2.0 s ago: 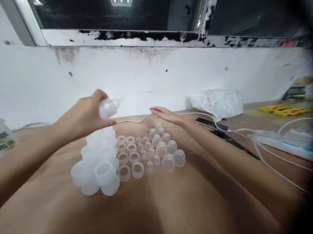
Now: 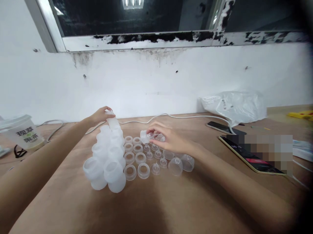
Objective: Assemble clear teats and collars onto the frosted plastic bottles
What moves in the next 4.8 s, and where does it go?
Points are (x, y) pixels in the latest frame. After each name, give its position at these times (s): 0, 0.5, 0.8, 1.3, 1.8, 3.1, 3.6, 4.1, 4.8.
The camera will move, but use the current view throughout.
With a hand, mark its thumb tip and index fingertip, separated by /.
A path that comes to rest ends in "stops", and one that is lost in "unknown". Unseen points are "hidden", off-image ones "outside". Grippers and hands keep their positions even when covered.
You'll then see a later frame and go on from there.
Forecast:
frosted plastic bottle: (112, 122) (118, 126) stops
translucent screw collar: (145, 136) (145, 139) (146, 133) (141, 131) (141, 132) (136, 135) stops
clear silicone teat: (152, 137) (153, 140) (154, 133) (147, 128) (153, 126) (145, 133) (143, 136) stops
frosted plastic bottle: hidden hidden hidden hidden hidden hidden hidden (101, 118) (78, 130)
clear dome cap: hidden hidden hidden hidden hidden hidden hidden (128, 102) (178, 118)
translucent screw collar: hidden hidden hidden hidden hidden hidden hidden (120, 106) (110, 123)
clear silicone teat: hidden hidden hidden hidden hidden hidden hidden (128, 102) (119, 121)
left hand: (117, 115)/(114, 112) (124, 128)/(123, 124) (125, 124)/(126, 117) (143, 139)/(143, 131) (140, 136)/(141, 131) (130, 120)/(130, 113) unknown
right hand: (152, 140)/(147, 135) (152, 143)/(145, 137) (151, 136)/(148, 131) (148, 129)/(145, 127) (154, 127)/(149, 127) (146, 135)/(143, 135) (144, 125)/(144, 125) (134, 127)/(135, 104) (172, 126)/(166, 112)

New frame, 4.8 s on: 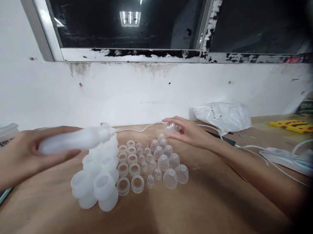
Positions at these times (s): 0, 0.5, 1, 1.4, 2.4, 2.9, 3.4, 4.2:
frosted plastic bottle: (69, 142) (78, 145) (87, 148) (116, 132) (82, 128) (94, 131) (101, 133) hidden
clear dome cap: (171, 129) (151, 128) (149, 140) stops
translucent screw collar: (104, 134) (112, 135) (121, 137) (136, 131) (137, 113) (143, 131) (142, 127) (138, 130)
clear silicone teat: (112, 131) (120, 133) (130, 134) (145, 129) (147, 114) (149, 132) (148, 129) (142, 131)
right hand: (165, 137)/(159, 122) (150, 130)/(146, 127) (143, 116)/(137, 124) (137, 138)/(134, 131) (145, 117)/(135, 109) (150, 133)/(140, 126) (147, 130)/(141, 123) (138, 130)/(134, 129)

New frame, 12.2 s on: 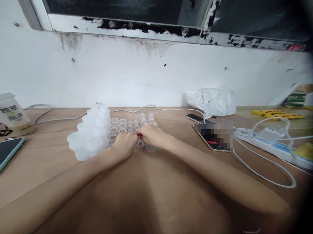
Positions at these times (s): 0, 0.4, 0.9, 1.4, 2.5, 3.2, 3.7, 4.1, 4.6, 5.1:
translucent screw collar: (124, 148) (124, 148) (124, 148) (124, 148) (124, 146) (124, 146) (126, 142) (129, 145) stops
clear silicone teat: (135, 147) (135, 147) (135, 147) (135, 147) (134, 147) (135, 161) (138, 147) (140, 144) (138, 146) (131, 149)
left hand: (134, 143)/(133, 145) (131, 142)/(132, 144) (133, 148)/(136, 141) (117, 190)/(130, 166) (123, 161)/(129, 153) (124, 155)/(126, 141) (130, 149)/(125, 135) (133, 156)/(130, 142) (132, 158)/(130, 144) (131, 157)/(128, 146)
right hand: (144, 136)/(141, 139) (142, 138)/(139, 138) (142, 141)/(136, 132) (137, 182)/(126, 162) (134, 149)/(132, 138) (137, 159)/(136, 157) (139, 152)/(134, 147) (142, 147)/(137, 139) (138, 151)/(136, 146) (134, 156)/(126, 148)

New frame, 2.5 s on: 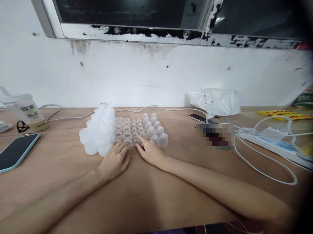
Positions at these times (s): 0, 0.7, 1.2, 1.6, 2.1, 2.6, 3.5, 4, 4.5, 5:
translucent screw collar: (128, 144) (128, 143) (130, 140) (133, 143) (133, 143) (133, 144) (136, 149) stops
clear silicone teat: (137, 143) (139, 156) (142, 143) (143, 140) (142, 142) (135, 144) (136, 150) stops
left hand: (128, 155)/(133, 147) (129, 148)/(131, 135) (134, 143)/(130, 131) (137, 149)/(134, 137) (136, 151)/(134, 139) (135, 150)/(132, 140) (134, 148)/(135, 145) (132, 151)/(131, 148) stops
right hand: (138, 144)/(136, 134) (141, 152)/(140, 151) (142, 146)/(138, 142) (145, 142)/(141, 134) (141, 145)/(140, 141) (138, 149)/(131, 142) (138, 147)/(134, 147) (137, 150)/(134, 146) stops

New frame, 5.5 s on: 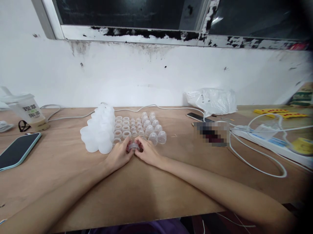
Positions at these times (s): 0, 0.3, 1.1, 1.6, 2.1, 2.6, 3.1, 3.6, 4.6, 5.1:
translucent screw collar: (134, 146) (134, 146) (132, 144) (133, 143) (135, 146) (134, 146) (131, 149) (137, 141) (136, 146) (137, 148)
clear silicone teat: (134, 148) (134, 148) (132, 146) (133, 145) (135, 147) (134, 147) (134, 149) (140, 141) (143, 145) (144, 147)
frosted plastic bottle: (105, 142) (105, 142) (105, 142) (105, 142) (105, 142) (105, 142) (105, 142) (127, 146) (124, 149) (125, 151)
left hand: (132, 149)/(132, 147) (132, 149)/(132, 146) (132, 147)/(130, 145) (133, 144)/(130, 144) (133, 145)/(131, 146) (132, 150)/(133, 145) (106, 141)/(101, 126) (133, 148)/(129, 138) (127, 157)/(130, 139) (127, 157)/(130, 140)
right hand: (136, 150)/(135, 146) (137, 149)/(135, 145) (136, 148)/(134, 144) (135, 144)/(133, 141) (136, 143)/(134, 144) (133, 148)/(131, 134) (133, 156)/(130, 146) (139, 140)/(138, 136) (139, 153)/(136, 140) (138, 155)/(138, 144)

